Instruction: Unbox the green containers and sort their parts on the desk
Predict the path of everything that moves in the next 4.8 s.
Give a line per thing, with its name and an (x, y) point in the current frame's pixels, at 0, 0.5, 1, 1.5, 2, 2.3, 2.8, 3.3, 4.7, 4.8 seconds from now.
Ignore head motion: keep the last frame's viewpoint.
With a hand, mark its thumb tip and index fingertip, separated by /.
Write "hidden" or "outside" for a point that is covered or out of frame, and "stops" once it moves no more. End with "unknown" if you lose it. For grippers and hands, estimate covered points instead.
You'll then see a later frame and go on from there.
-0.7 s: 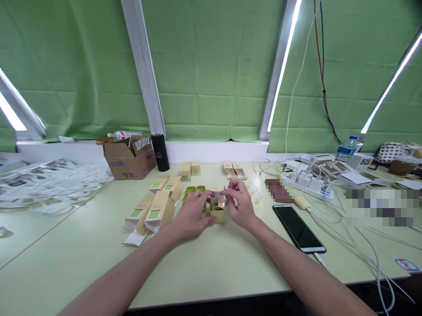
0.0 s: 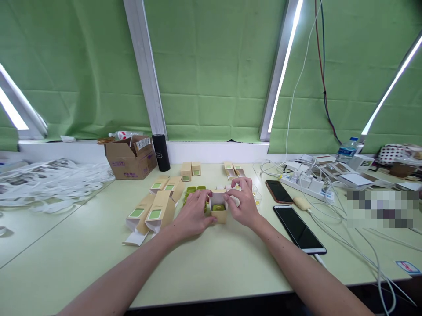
tan paper box with green label: (218, 210) (219, 210) (218, 210) (219, 211) (218, 212) (217, 211) (208, 190) (205, 186) (214, 193) (218, 191)
green container lid with gold ring: (218, 207) (218, 207) (218, 207) (217, 207) (219, 202) (225, 195) (208, 234) stops
clear plastic container base: hidden hidden hidden hidden hidden (223, 202) (208, 245) stops
left hand: (214, 218)/(212, 200) (214, 218)/(212, 201) (215, 218)/(213, 201) (215, 219)/(212, 201) (214, 218)/(212, 199) (214, 216)/(212, 198) (208, 197)/(200, 182) (202, 191)/(198, 179) (217, 205)/(208, 187) (215, 205)/(210, 186)
right hand: (227, 196)/(225, 201) (227, 202)/(225, 205) (223, 204)/(219, 211) (221, 205)/(217, 209) (224, 195)/(222, 199) (231, 186)/(228, 190) (213, 227)/(209, 231) (218, 217)/(217, 219) (220, 199)/(220, 186) (226, 194)/(224, 185)

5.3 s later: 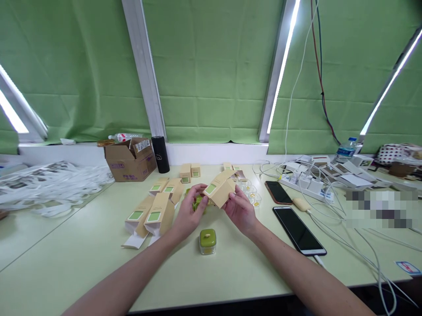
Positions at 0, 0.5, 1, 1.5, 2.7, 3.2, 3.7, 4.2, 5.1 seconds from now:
tan paper box with green label: (220, 189) (217, 183) (221, 186) (219, 187) (223, 184) (225, 184) (223, 186) (223, 187) (210, 180)
left hand: (208, 197)/(208, 189) (213, 198)/(208, 187) (210, 198)/(207, 189) (210, 198)/(206, 190) (197, 203)/(210, 194) (203, 200)/(209, 188) (211, 206)/(216, 205) (206, 195)/(205, 194) (201, 184)/(199, 192)
right hand: (231, 192)/(226, 185) (224, 192)/(222, 187) (222, 192)/(220, 188) (219, 194)/(218, 191) (227, 188)/(226, 191) (227, 188)/(229, 188) (227, 187)/(226, 186) (226, 188)/(227, 185) (229, 188)/(232, 186)

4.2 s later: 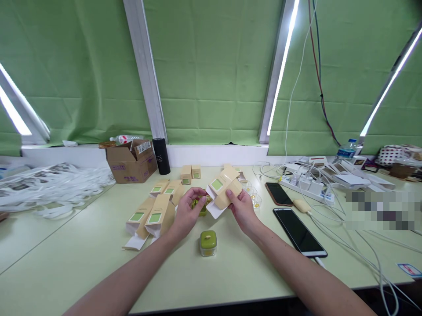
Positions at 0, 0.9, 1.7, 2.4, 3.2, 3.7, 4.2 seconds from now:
tan paper box with green label: (224, 189) (211, 182) (215, 175) (217, 175) (220, 173) stops
green container lid with gold ring: (208, 239) (208, 239) (208, 239) (208, 239) (209, 239) (208, 194) (208, 201)
clear plastic container base: (208, 251) (208, 251) (208, 251) (208, 251) (209, 251) (215, 195) (213, 202)
left hand: (207, 197)/(205, 195) (202, 185)/(200, 194) (217, 168)/(213, 167) unknown
right hand: (227, 189)/(227, 186) (229, 189)/(232, 187) (229, 190)/(227, 194) (227, 191)/(226, 195) (232, 188)/(230, 192) (226, 196)/(226, 193) (211, 213)/(216, 197)

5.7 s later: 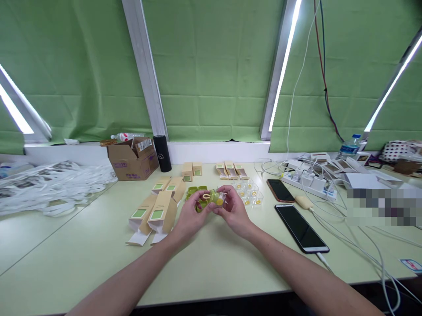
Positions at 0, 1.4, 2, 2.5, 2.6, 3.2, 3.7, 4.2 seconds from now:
green container lid with gold ring: (212, 197) (196, 190) (197, 192) (199, 192) (198, 192) (199, 193) (200, 194) (210, 195)
clear plastic container base: (220, 199) (221, 199) (241, 183) (261, 212) (261, 212) (261, 210) stops
white inner cup: hidden (202, 191) (203, 192) (204, 193) (204, 193) (205, 193) (205, 193) (215, 194)
left hand: (215, 202)/(210, 194) (193, 186)/(190, 193) (195, 187)/(191, 195) (196, 188)/(192, 194) (196, 188)/(192, 194) (197, 188)/(193, 195) (200, 193)/(196, 195) (207, 199)/(204, 189)
right hand: (212, 209)/(219, 193) (222, 208)/(220, 192) (241, 186)/(244, 176) (270, 213)/(267, 216) (270, 212)/(267, 215) (266, 209)/(259, 202) (206, 206)/(207, 186) (213, 202)/(218, 190)

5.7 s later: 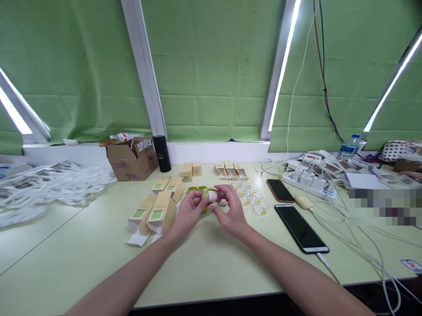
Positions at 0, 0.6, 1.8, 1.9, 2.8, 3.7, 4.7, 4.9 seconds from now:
white inner cup: (212, 197) (213, 199) (210, 200) (210, 200) (215, 196) (224, 189) (234, 205) (234, 206)
left hand: (210, 198)/(205, 199) (211, 201)/(208, 194) (206, 201)/(212, 194) (206, 200)/(211, 193) (212, 202)/(211, 191) (203, 195)/(200, 184) stops
right hand: (211, 205)/(214, 189) (213, 204)/(209, 195) (214, 203)/(205, 195) (214, 202)/(206, 194) (214, 197)/(211, 193) (220, 192)/(221, 184) (243, 210)/(234, 204) (242, 211)/(234, 206)

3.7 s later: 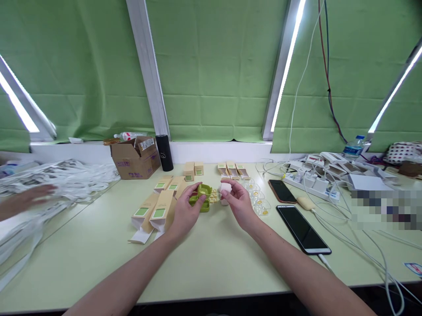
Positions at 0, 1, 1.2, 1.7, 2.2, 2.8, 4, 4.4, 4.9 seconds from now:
green container lid with gold ring: (204, 191) (205, 191) (205, 192) (206, 193) (205, 189) (210, 196) (215, 199) stops
white inner cup: (226, 189) (235, 205) (235, 205) (236, 207) hidden hidden hidden hidden hidden
left hand: (205, 194)/(202, 183) (206, 197)/(201, 184) (206, 198)/(201, 185) (207, 199)/(202, 186) (206, 194)/(201, 184) (206, 195)/(211, 209) (208, 199)/(209, 197) (207, 198)/(207, 201) (207, 201)/(208, 203)
right hand: (222, 191)/(223, 183) (244, 210)/(236, 204) (243, 211)/(236, 206) (244, 202)/(235, 192) (213, 204)/(211, 186) (210, 206)/(214, 190) (214, 207)/(216, 192) (214, 207)/(214, 193) (214, 208)/(212, 194)

